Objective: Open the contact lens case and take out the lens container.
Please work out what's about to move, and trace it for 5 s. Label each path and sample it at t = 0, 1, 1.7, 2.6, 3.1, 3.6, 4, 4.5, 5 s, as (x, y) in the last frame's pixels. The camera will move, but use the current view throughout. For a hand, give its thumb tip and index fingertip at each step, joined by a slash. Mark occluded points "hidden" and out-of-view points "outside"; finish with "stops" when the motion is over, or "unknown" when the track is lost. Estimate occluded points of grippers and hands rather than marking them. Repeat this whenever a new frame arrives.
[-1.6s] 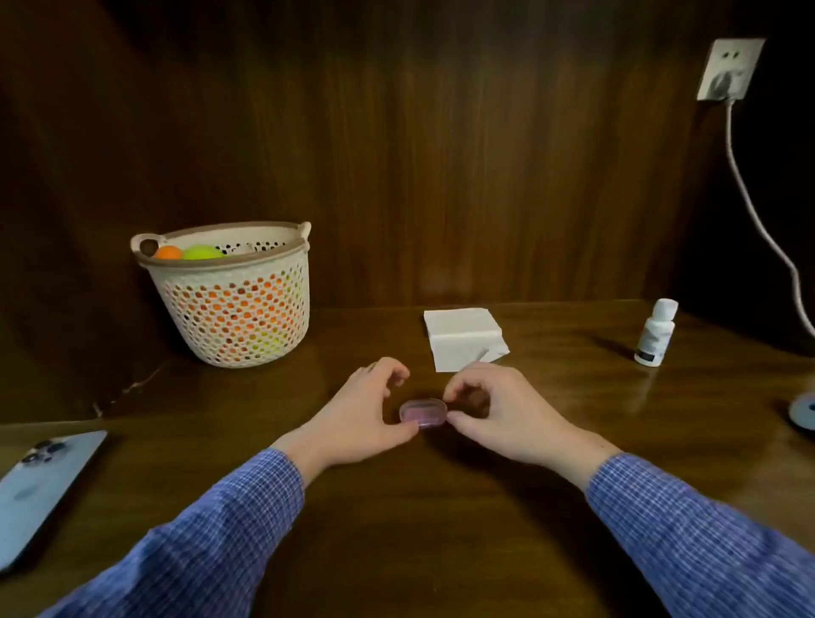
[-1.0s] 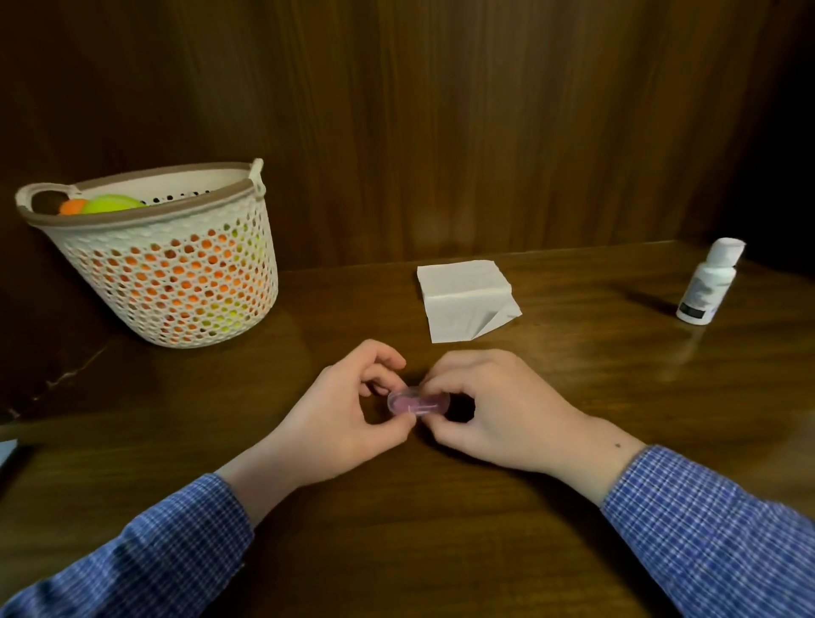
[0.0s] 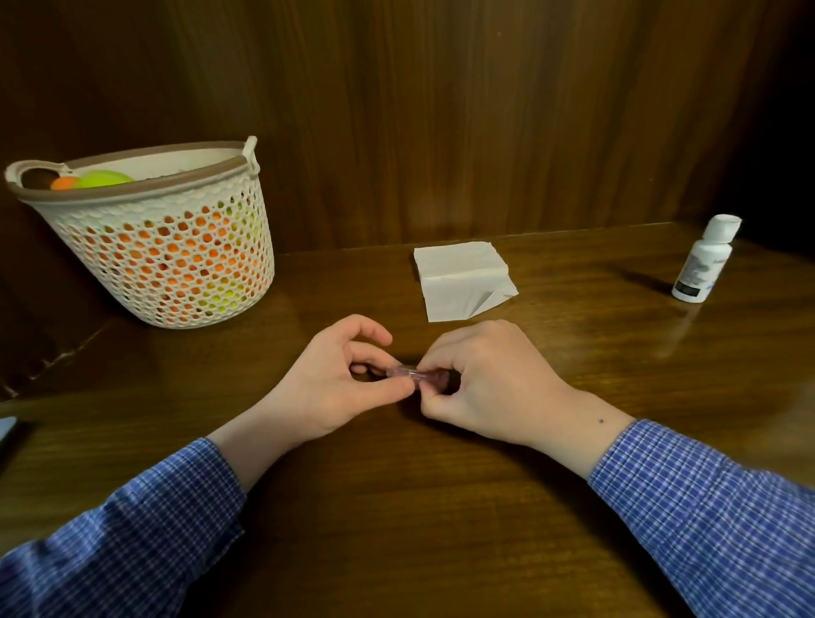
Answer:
clear plastic hinged case: (418, 376) (421, 380) (411, 366) (409, 363) (393, 359) (390, 357) (383, 349) (362, 335) (362, 335)
clear two-well lens container: hidden (419, 398) (413, 383) (411, 377) (422, 410) stops
pink round cap: hidden (432, 398) (423, 380) (423, 374) (435, 409) stops
pink round cap: hidden (403, 391) (400, 379) (398, 372) (406, 405) (407, 404) (406, 404) (408, 405) (416, 405)
left hand: (411, 386)/(396, 342) (405, 410)/(402, 341) (408, 399)/(394, 329) (407, 394)/(397, 338) (382, 375)/(388, 354) (382, 358)/(388, 355) (377, 349)/(382, 349) (410, 401)/(419, 384) (415, 412)/(426, 396)
right hand: (404, 381)/(400, 383) (435, 329)/(428, 337) (417, 371)/(412, 367) (416, 373)/(422, 366) (421, 400)/(424, 398) (421, 395)/(420, 401) (421, 395)/(423, 402) (412, 424)/(430, 406) (407, 423)/(426, 410)

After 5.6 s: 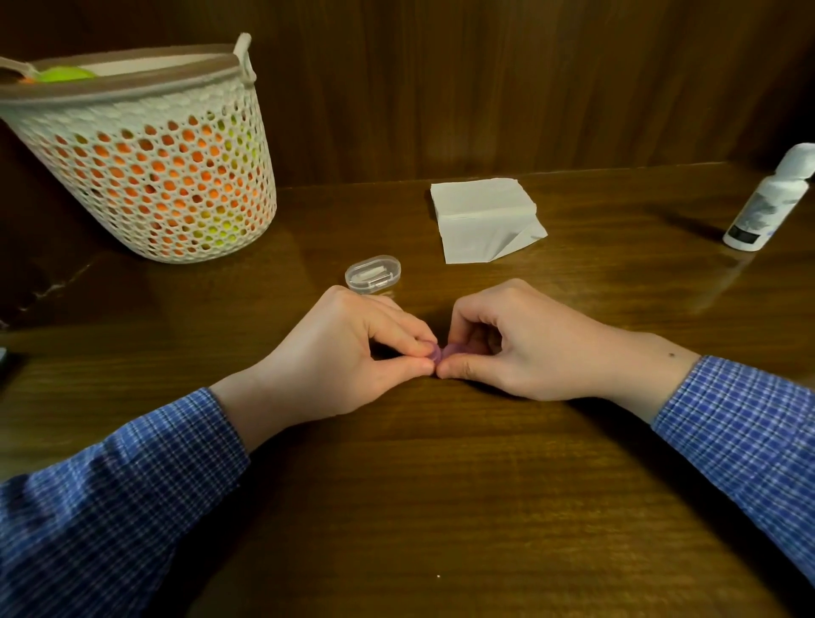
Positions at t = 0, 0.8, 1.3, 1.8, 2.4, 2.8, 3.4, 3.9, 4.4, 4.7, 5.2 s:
left hand: (433, 359)/(444, 340) (443, 358)/(449, 352) (440, 362)/(448, 357) (438, 359)/(448, 343) (434, 362)/(443, 346) stops
right hand: (428, 367)/(443, 357) (435, 349)/(440, 348) (440, 362)/(452, 358) (443, 366)/(450, 362) (444, 359)/(441, 321) (449, 361)/(439, 319) (452, 357)/(440, 318) (451, 360)/(438, 310) (448, 357)/(438, 307) (445, 366)/(434, 307) (455, 362)/(435, 306)

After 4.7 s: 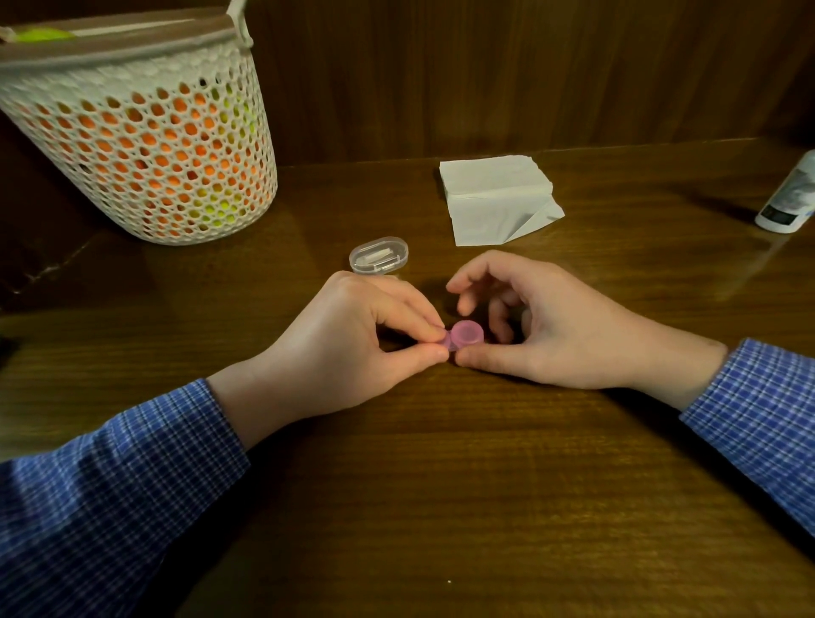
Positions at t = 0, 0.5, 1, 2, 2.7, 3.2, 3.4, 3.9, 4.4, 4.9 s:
pink round cap: (467, 334) (468, 334) (468, 334) (468, 333) (486, 278) (490, 291) (490, 295) hidden hidden hidden
pink round cap: (446, 342) (446, 341) (446, 341) (446, 341) (444, 340) (435, 341) (435, 338) (434, 339) (449, 342) (464, 335)
left hand: (445, 346)/(453, 332) (445, 347)/(452, 331) (444, 347)/(454, 330) (445, 347)/(452, 331) (445, 347)/(456, 331) (446, 347)/(452, 332) (447, 348)/(457, 318) (445, 355)/(458, 286) (422, 354)/(451, 272) (457, 338)/(439, 263)
right hand: (456, 355)/(444, 292) (466, 351)/(445, 290) (466, 354)/(446, 290) (467, 349)/(451, 299) (491, 294)/(471, 268) (478, 296)/(484, 284) (477, 296)/(485, 269) (464, 360)/(477, 300) (474, 332)/(475, 293) (448, 355)/(460, 295)

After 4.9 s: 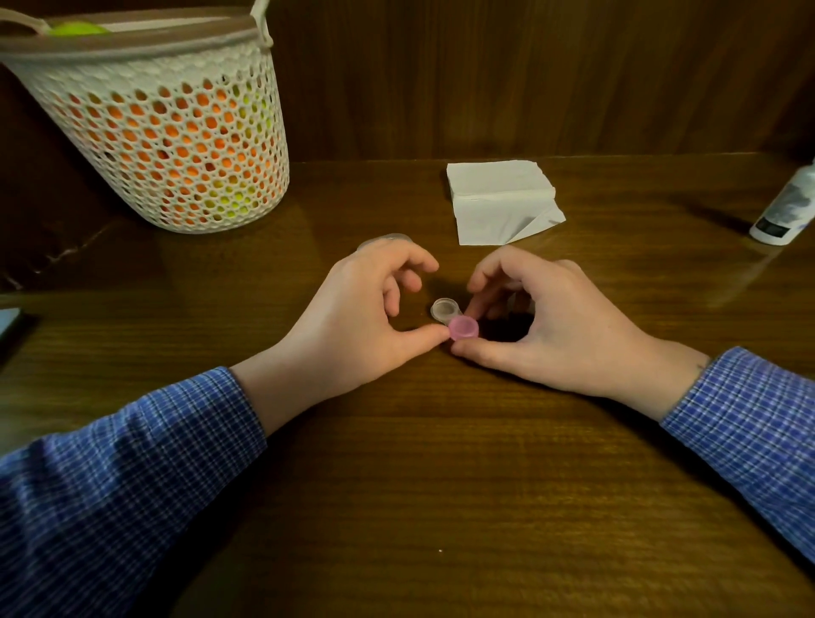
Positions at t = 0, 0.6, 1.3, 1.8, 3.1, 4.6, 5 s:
left hand: (457, 329)/(443, 259) (448, 340)/(446, 268) (449, 337)/(448, 295) stops
right hand: (448, 345)/(461, 289) (459, 335)/(457, 292) (448, 334)/(452, 332) (450, 339)/(453, 332) (459, 334)/(449, 288) (458, 341)/(457, 300) (462, 340)/(455, 299)

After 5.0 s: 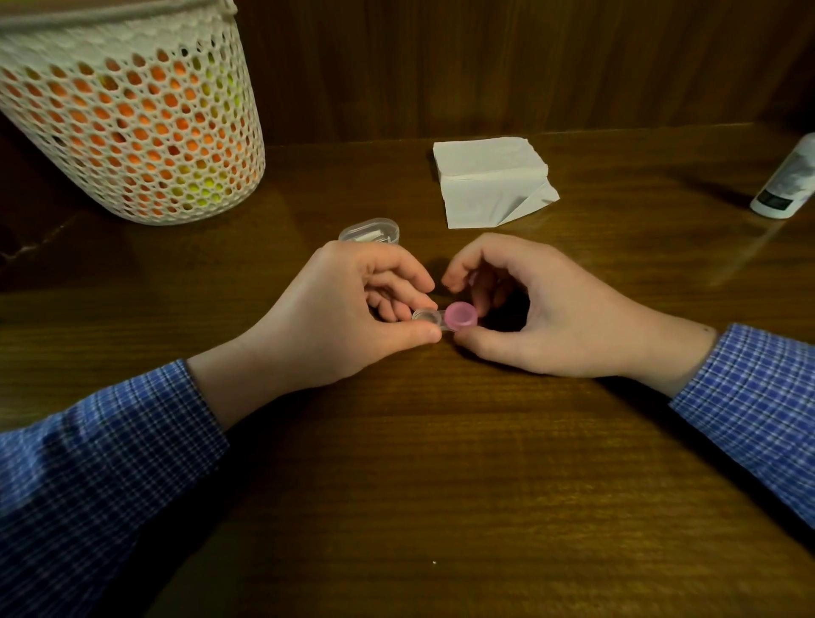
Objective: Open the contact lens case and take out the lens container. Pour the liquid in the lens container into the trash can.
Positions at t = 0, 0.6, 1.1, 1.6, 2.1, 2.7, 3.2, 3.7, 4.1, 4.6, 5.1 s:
clear two-well lens container: (443, 319) (443, 319) (443, 319) (443, 320) (444, 319) (443, 319) (443, 320) (443, 321) (436, 321) outside hidden
pink round cap: (460, 315) (460, 316) (460, 313) (505, 262) (511, 276) (502, 251) stops
left hand: (440, 329)/(436, 286) (440, 329)/(436, 286) (440, 330)/(436, 286) (438, 330)/(438, 286) (438, 330)/(438, 286) (438, 332)/(438, 285) (437, 328)/(439, 282) (437, 328)/(439, 283) (426, 330)/(426, 279) outside unknown
right hand: (453, 331)/(444, 288) (454, 332)/(443, 292) (454, 328)/(442, 289) (497, 276)/(497, 250) (499, 279)/(507, 255) (508, 322)/(469, 271) (469, 271)/(457, 264) (445, 354)/(445, 275) (433, 337)/(430, 255) outside unknown

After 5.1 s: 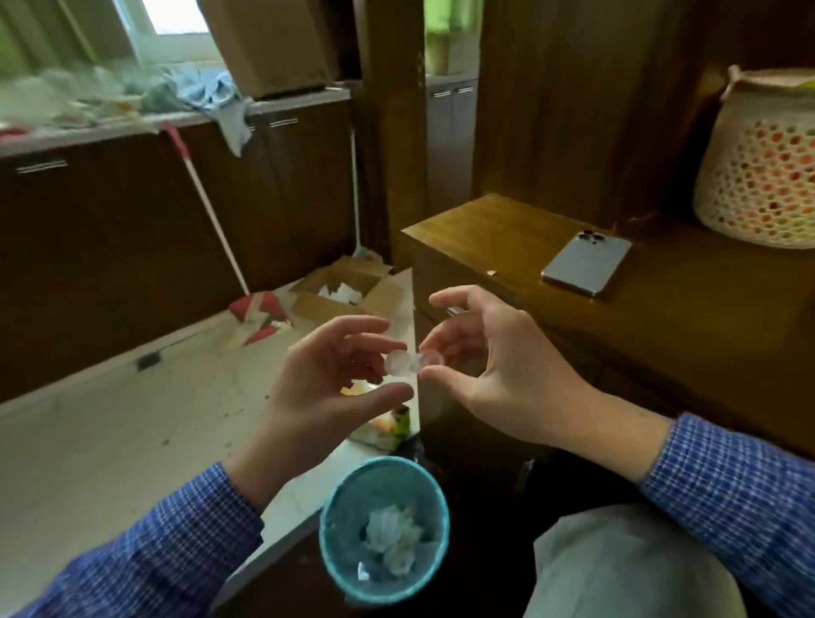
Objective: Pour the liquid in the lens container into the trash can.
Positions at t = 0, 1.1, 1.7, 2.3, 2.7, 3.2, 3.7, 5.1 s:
clear two-well lens container: (414, 362) (323, 395) (374, 461) (381, 447) (410, 369) (754, 309) outside outside
left hand: (409, 393)/(390, 328) (316, 403)/(313, 377) (368, 470)/(380, 454) (375, 457)/(383, 438) (413, 368)/(411, 360) (789, 314)/(769, 302) outside outside
right hand: (412, 375)/(425, 296) (336, 378)/(348, 342) (401, 411)/(399, 398) (419, 420)/(416, 411) (443, 369)/(450, 350) (796, 334)/(802, 300) outside outside

